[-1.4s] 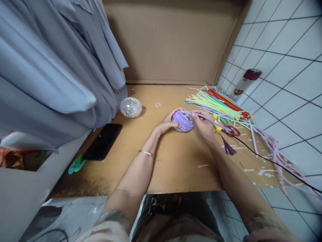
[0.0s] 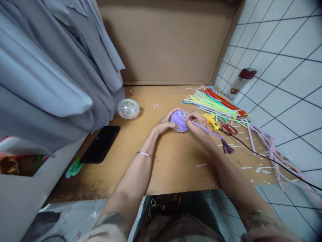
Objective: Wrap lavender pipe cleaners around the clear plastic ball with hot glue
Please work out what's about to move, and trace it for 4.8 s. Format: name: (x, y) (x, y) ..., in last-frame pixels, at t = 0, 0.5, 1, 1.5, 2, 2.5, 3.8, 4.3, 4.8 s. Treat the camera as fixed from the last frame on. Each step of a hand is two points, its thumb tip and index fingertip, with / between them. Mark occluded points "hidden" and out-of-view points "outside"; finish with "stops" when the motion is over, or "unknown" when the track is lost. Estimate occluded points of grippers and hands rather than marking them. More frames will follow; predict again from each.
left hand: (178, 128)/(181, 111) (178, 128)/(180, 111) (177, 127)/(180, 111) (178, 126)/(180, 111) (179, 126)/(180, 111) (180, 125)/(180, 112) (183, 125)/(184, 113) (188, 131)/(183, 113) (188, 131)/(184, 114)

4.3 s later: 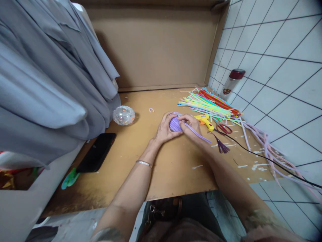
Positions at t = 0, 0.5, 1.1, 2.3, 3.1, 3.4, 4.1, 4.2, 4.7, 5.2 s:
clear plastic ball wrapped in lavender pipe cleaner: (176, 124) (176, 124) (175, 123) (172, 121) (176, 124) (178, 125) (170, 122) stops
yellow hot glue gun: (205, 121) (205, 121) (205, 121) (205, 121) (205, 121) (205, 121) (201, 119) (201, 118) (199, 109) (186, 100)
left hand: (183, 133)/(177, 116) (183, 133)/(178, 117) (183, 132)/(177, 116) (180, 128)/(171, 114) (182, 134)/(178, 117) (182, 135)/(179, 119) (173, 125)/(165, 113) (173, 124)/(164, 113) (173, 125)/(165, 114) (174, 126)/(167, 113)
right hand: (179, 124)/(176, 121) (181, 124)/(177, 121) (180, 123)/(177, 121) (178, 124)/(177, 116) (179, 119)/(176, 121) (180, 117)/(181, 124) (196, 121)/(204, 118) (197, 122)/(206, 120) (198, 114)/(204, 110) (188, 106)/(192, 100)

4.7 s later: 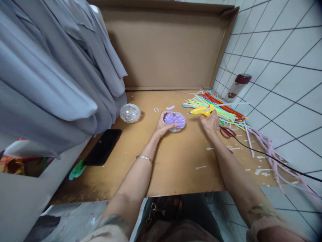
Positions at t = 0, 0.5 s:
yellow hot glue gun: (203, 111) (192, 101)
right hand: (202, 115)/(209, 112) (193, 107)/(197, 101)

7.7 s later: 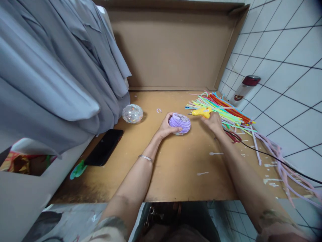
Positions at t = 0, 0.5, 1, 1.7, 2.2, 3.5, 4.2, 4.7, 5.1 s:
yellow hot glue gun: (203, 112) (205, 118) (208, 127) stops
right hand: (201, 117)/(206, 116) (190, 117)/(193, 108) (187, 116)/(185, 118) (186, 120)/(184, 122) (185, 121)/(184, 123) (185, 125)/(181, 124) (185, 128)/(183, 126) stops

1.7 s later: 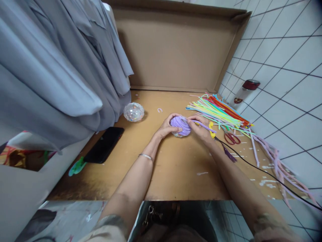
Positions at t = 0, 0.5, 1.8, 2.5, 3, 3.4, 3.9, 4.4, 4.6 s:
right hand: (188, 121)/(186, 123) (187, 121)/(185, 123) (186, 126)/(183, 125) stops

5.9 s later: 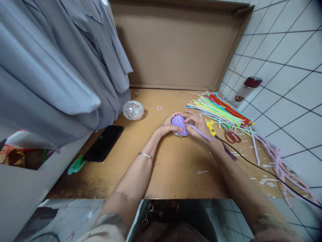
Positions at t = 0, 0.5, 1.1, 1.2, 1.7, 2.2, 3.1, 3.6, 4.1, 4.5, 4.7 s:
right hand: (186, 126)/(184, 125) (186, 126)/(184, 126) (186, 125)/(185, 126) (186, 125)/(185, 126) (187, 125)/(185, 125) (188, 124)/(187, 124) (187, 124)/(186, 118) (187, 122)/(186, 119) (186, 122)/(186, 117) stops

